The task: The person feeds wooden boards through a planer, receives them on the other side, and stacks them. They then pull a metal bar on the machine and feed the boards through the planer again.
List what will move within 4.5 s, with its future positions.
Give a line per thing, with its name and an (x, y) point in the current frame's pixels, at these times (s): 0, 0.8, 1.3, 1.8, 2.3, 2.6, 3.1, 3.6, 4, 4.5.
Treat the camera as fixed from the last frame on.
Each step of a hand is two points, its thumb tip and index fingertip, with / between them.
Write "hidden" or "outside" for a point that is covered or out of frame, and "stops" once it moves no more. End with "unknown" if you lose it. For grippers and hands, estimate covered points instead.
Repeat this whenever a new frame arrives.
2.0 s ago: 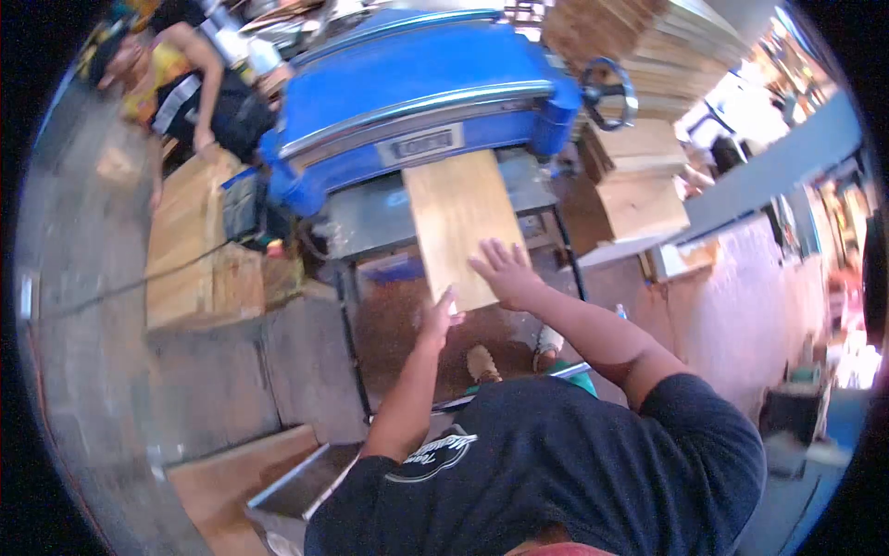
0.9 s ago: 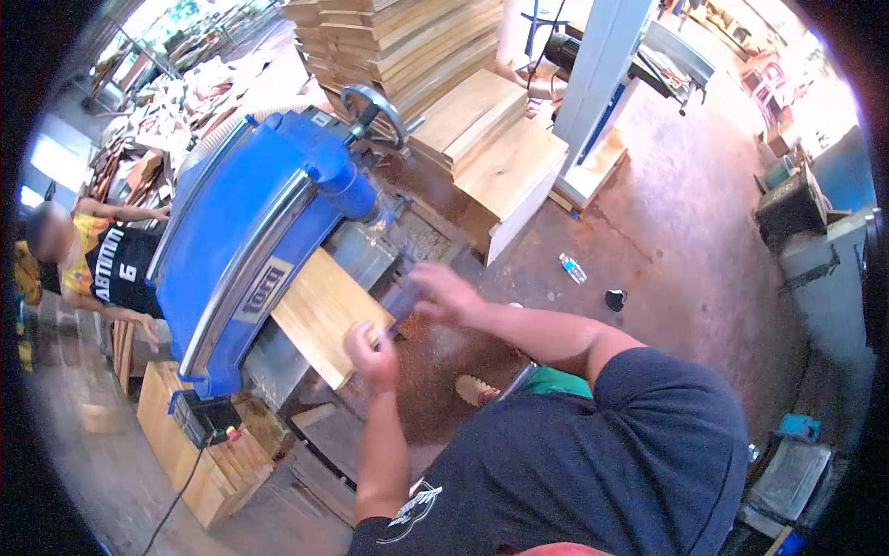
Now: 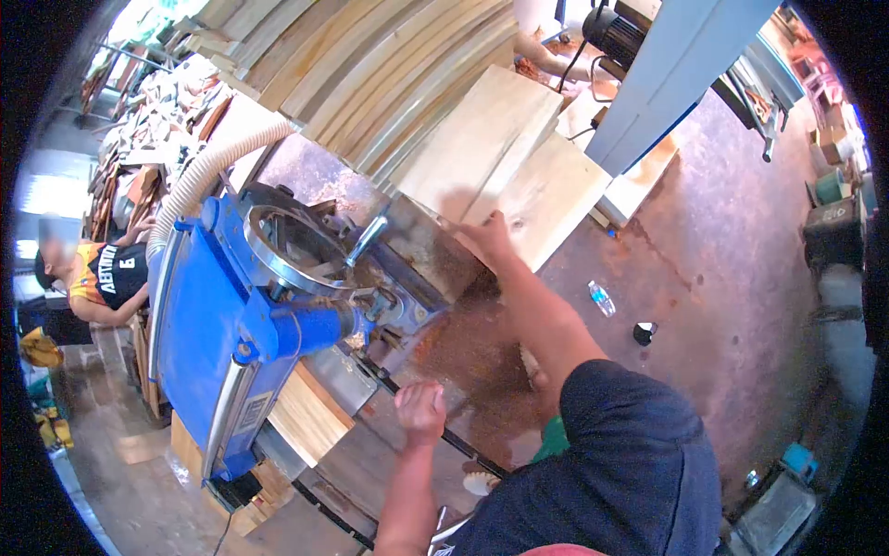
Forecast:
wooden board with a dark split along one edge: (479, 143) (539, 358) (398, 525) (388, 546) (394, 535) (393, 530) (384, 520) (378, 518) (343, 549) (361, 535)
left hand: (441, 390)/(436, 389) (416, 398)/(437, 378) (367, 539)/(367, 518) (368, 551)/(367, 533) (374, 549)/(379, 531) (371, 541)/(378, 523) (364, 531)/(371, 515) (353, 512)/(367, 495) (362, 541)/(373, 524) (356, 543)/(372, 532)
right hand: (460, 225)/(482, 211) (584, 438)/(578, 397) (420, 555)/(422, 536) outside/(335, 550) (347, 540)/(340, 522) (358, 537)/(350, 517) (416, 528)/(411, 513) (428, 549)/(422, 533) outside outside/(384, 555)

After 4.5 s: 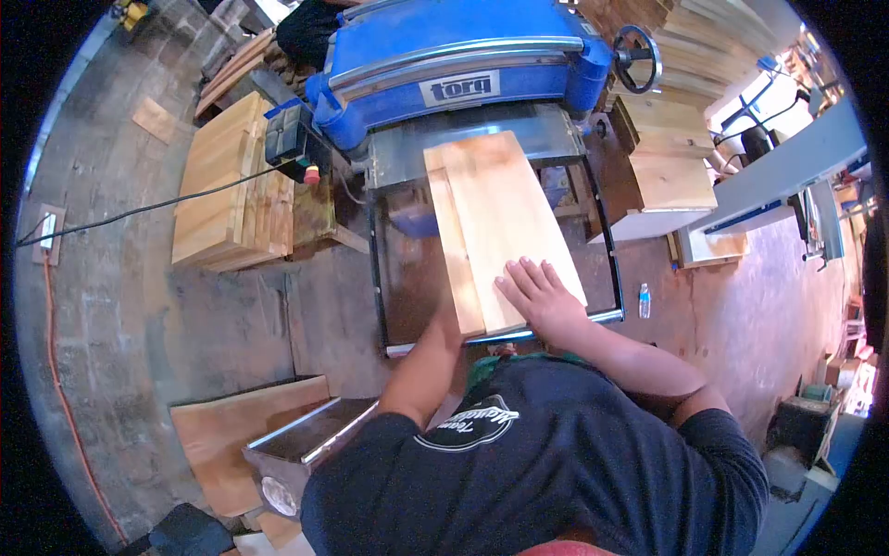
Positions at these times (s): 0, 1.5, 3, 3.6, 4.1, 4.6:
wooden board with a dark split along one edge: (500, 234) (510, 194) (501, 177) (499, 171) stops
left hand: (455, 256)/(488, 254) (480, 272)/(475, 261) (493, 248)/(489, 252) (489, 234)/(487, 238) (489, 229)/(486, 233) (490, 232)/(461, 209)
right hand: (529, 308)/(503, 276) (516, 274)/(504, 244) (520, 252)/(502, 223) (518, 233)/(499, 206) stops

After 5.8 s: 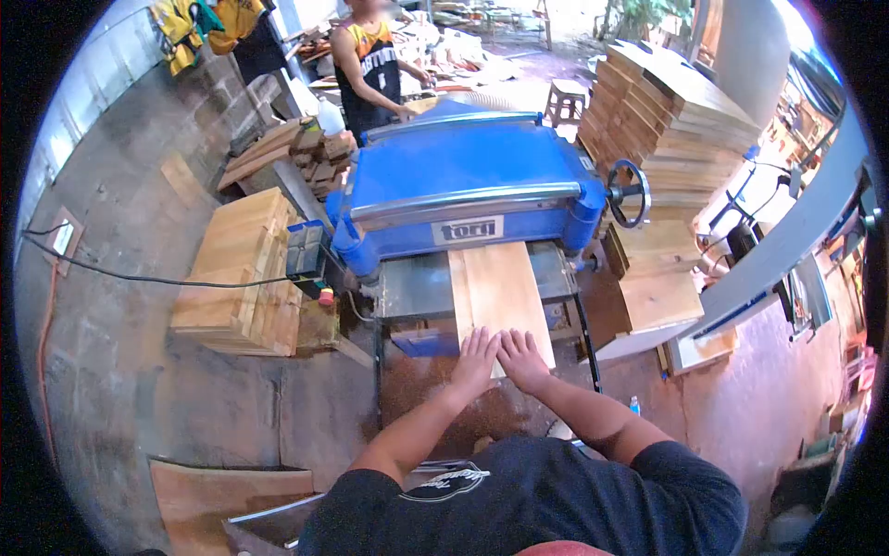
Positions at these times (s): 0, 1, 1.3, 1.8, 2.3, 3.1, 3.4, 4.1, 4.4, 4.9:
left hand: (497, 382)/(496, 334) (491, 372)/(494, 329) (505, 375)/(496, 329) (520, 373)/(507, 321) stops
right hand: (508, 364)/(500, 340) (511, 363)/(498, 336) (518, 331)/(509, 297) (539, 197)/(536, 184) (536, 190)/(534, 188) stops

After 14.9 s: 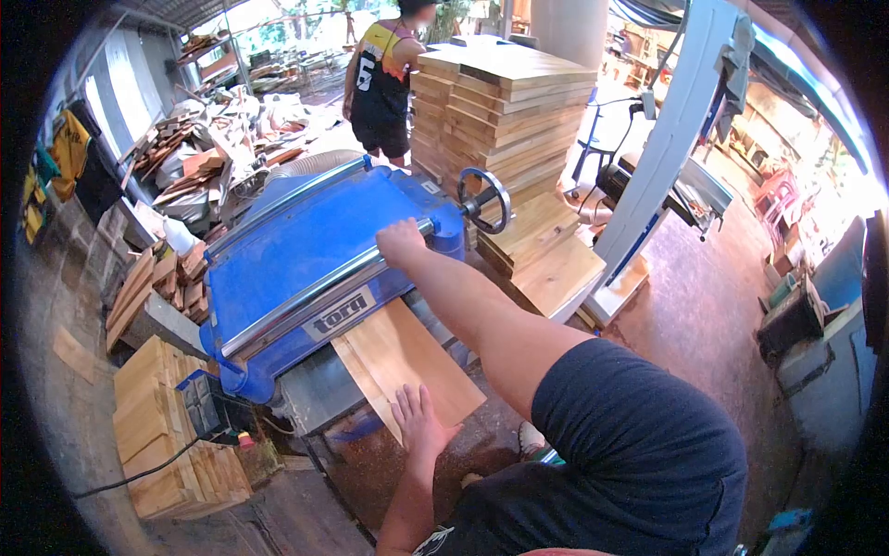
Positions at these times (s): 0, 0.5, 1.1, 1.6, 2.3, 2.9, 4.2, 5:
left hand: (459, 427)/(420, 386) (459, 425)/(419, 386) (455, 421)/(421, 389) (400, 412)/(377, 404) (399, 429)/(390, 427) (401, 391)/(380, 369) stops

